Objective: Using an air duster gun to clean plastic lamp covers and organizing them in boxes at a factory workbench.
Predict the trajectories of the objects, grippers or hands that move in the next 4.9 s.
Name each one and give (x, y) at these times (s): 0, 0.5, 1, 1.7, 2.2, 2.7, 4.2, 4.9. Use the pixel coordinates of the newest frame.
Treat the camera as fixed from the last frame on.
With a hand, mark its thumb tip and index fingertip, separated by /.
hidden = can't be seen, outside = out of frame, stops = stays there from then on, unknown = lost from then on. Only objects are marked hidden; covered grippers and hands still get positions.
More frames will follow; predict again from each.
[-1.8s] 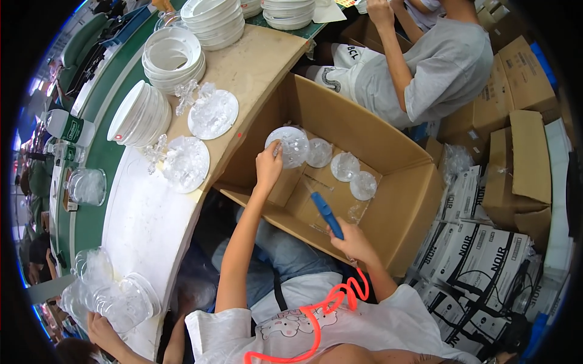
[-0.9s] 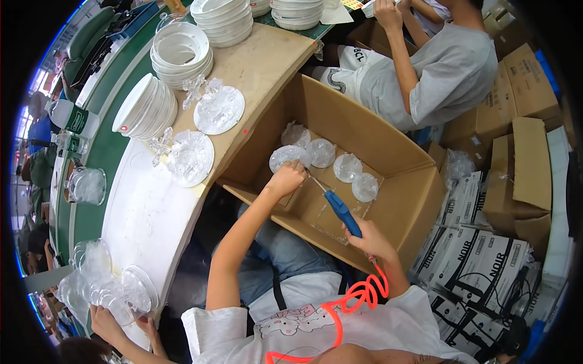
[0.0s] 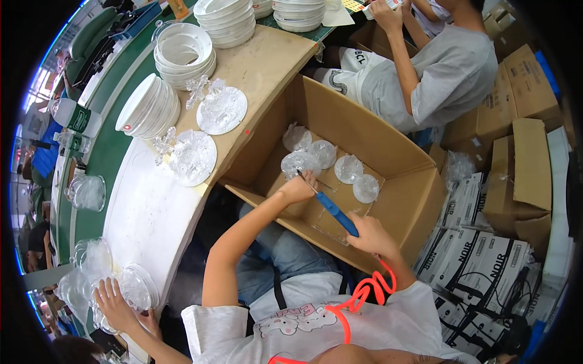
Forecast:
blue air duster gun: (337, 213) (332, 209) (335, 220) (333, 211) (334, 209) (382, 203) (369, 212) (363, 213)
clear plastic ornament with round base: (301, 166) (303, 171) (305, 157) (284, 153) (284, 153) (209, 187) (161, 204) (161, 204)
clear plastic ornament with round base: (322, 155) (322, 155) (322, 155) (322, 155) (322, 155) (322, 155) (325, 154) (308, 174)
left hand: (309, 189)/(311, 180) (309, 195)/(311, 188) (288, 152)/(288, 144) (276, 149)/(274, 143) (274, 146)/(271, 140) (175, 202)/(171, 193) (317, 166)/(320, 162) (300, 168)/(285, 159)
right hand: (349, 234)/(350, 221) (347, 229)/(349, 216) (345, 241)/(346, 232) (340, 234)/(343, 223) (341, 231)/(342, 221) (374, 231)/(370, 212) (362, 231)/(360, 220) (357, 234)/(354, 222)

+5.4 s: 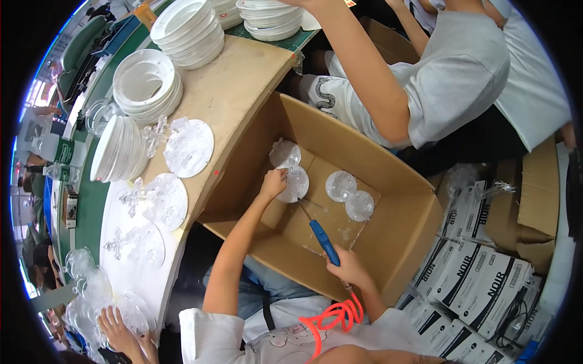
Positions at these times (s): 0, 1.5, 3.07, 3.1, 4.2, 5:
blue air duster gun: (324, 242) (307, 252) (317, 243) (318, 241) (320, 245) (319, 234)
clear plastic ornament with round base: (292, 183) (261, 173) (263, 184) (261, 184) (257, 180) (263, 176)
left hand: (284, 178)/(287, 171) (253, 180)/(255, 166) (261, 205)/(274, 194) (261, 204)/(274, 193) (241, 180)/(240, 167) (240, 180)/(240, 170)
right hand: (329, 263)/(330, 256) (316, 273)/(315, 265) (327, 262)/(325, 254) (327, 261)/(326, 254) (327, 265)/(329, 256) (328, 258)/(329, 245)

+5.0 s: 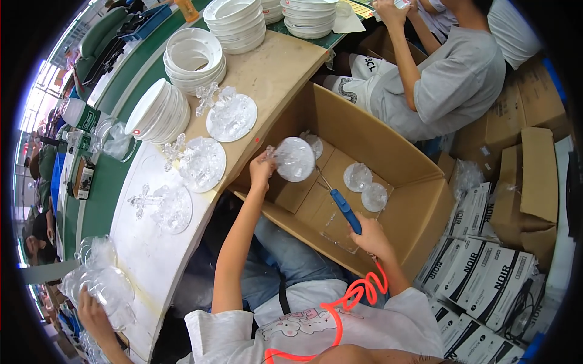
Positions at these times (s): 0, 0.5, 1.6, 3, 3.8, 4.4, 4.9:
blue air duster gun: (345, 210) (335, 222) (346, 221) (336, 223) (352, 210) (349, 215) (383, 216)
clear plastic ornament with round base: (293, 159) (290, 162) (290, 170) (301, 157) (292, 167) (298, 166) (258, 211)
left hand: (273, 160)/(273, 151) (283, 165)/(284, 153) (303, 187)/(305, 178) (282, 158)/(279, 147) (285, 166)/(284, 154) (288, 169)/(292, 153) (242, 220)/(239, 205)
right hand: (353, 233)/(354, 222) (344, 243)/(344, 233) (358, 239)/(359, 231) (347, 243)/(347, 231) (359, 232)/(361, 221) (354, 236)/(352, 226) (376, 244)/(371, 229)

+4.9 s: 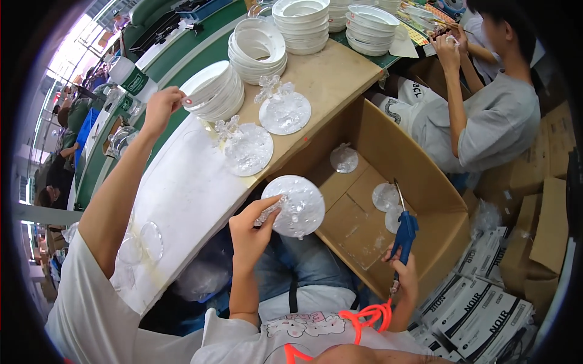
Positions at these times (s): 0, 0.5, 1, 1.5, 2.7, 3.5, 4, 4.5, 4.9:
blue air duster gun: (404, 237) (398, 235) (401, 243) (382, 235) (351, 231) (361, 224) stops
clear plastic ornament with round base: (291, 207) (214, 198) (202, 185) stops
clear plastic ornament with round base: (344, 159) (344, 159) (344, 159) (351, 163) (339, 173) (339, 167) (336, 158) (335, 160) (331, 156)
left hand: (278, 211)/(279, 196) (190, 187)/(186, 185) (168, 176)/(146, 174) (348, 158)/(347, 152) (336, 163)/(333, 157) (335, 157)/(332, 154) (335, 155)/(333, 150) (328, 151)/(323, 150) (317, 151)/(316, 153)
right hand: (393, 262)/(390, 247) (388, 261)/(385, 247) (389, 265)/(387, 253) (372, 251)/(372, 250) (350, 252)/(351, 245) (357, 245)/(360, 241) (357, 244)/(361, 241) (356, 244)/(360, 238) (356, 245)/(362, 236)

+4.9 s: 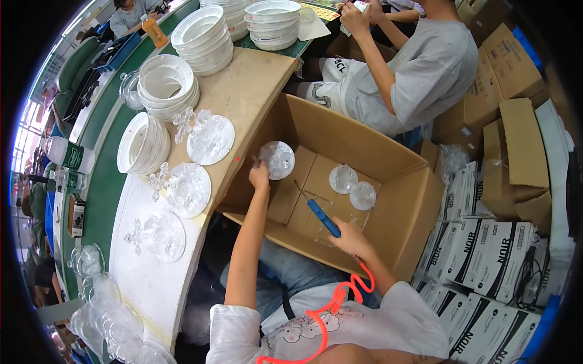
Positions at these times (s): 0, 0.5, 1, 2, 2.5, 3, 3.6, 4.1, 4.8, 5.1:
blue air duster gun: (323, 217) (339, 209) (325, 220) (331, 222) (337, 214) (331, 214) (335, 215) (333, 218) (333, 219) (327, 222)
clear plastic ornament with round base: (276, 160) (281, 160) (277, 170) (278, 169) (287, 174) (287, 176) (293, 180) (289, 180) (279, 173) (276, 177)
left hand: (261, 160)/(261, 163) (264, 163)/(264, 162) (273, 167)/(271, 161) (283, 177)/(285, 173) (296, 188)/(299, 182) (294, 188)/(296, 184) (301, 196)/(301, 193) (281, 166)/(278, 161) (273, 164)/(271, 157) (275, 166)/(271, 160)
right hand: (328, 239)/(332, 228) (342, 229)/(345, 220) (332, 240)/(334, 232) (337, 241)/(337, 235) (345, 232)/(346, 226) (340, 232)/(342, 227) (344, 232)/(346, 226) (340, 237)/(340, 228) stops

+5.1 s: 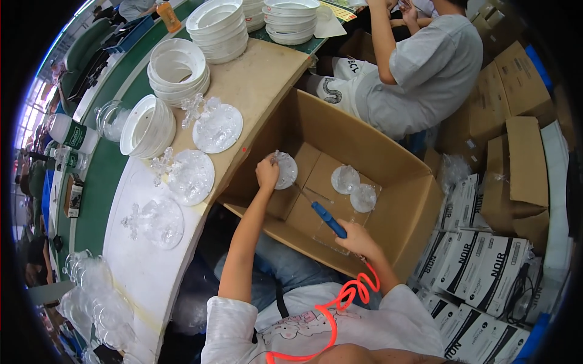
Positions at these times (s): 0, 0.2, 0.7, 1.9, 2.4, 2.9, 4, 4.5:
clear plastic ornament with round base: (281, 170) (287, 166) (303, 181) (296, 182) (293, 183) (297, 182) (297, 183) (298, 132)
left hand: (281, 159)/(278, 152) (284, 160)/(283, 153) (304, 179)/(310, 172) (301, 184)/(308, 177) (299, 185)/(303, 180) (301, 184)/(309, 178) (301, 185)/(308, 178) (286, 123)/(288, 112)
right hand: (340, 238)/(341, 229) (338, 233)/(340, 225) (330, 238)/(330, 233) (328, 233)/(326, 235) (326, 234)/(325, 236) (324, 235)/(326, 238) stops

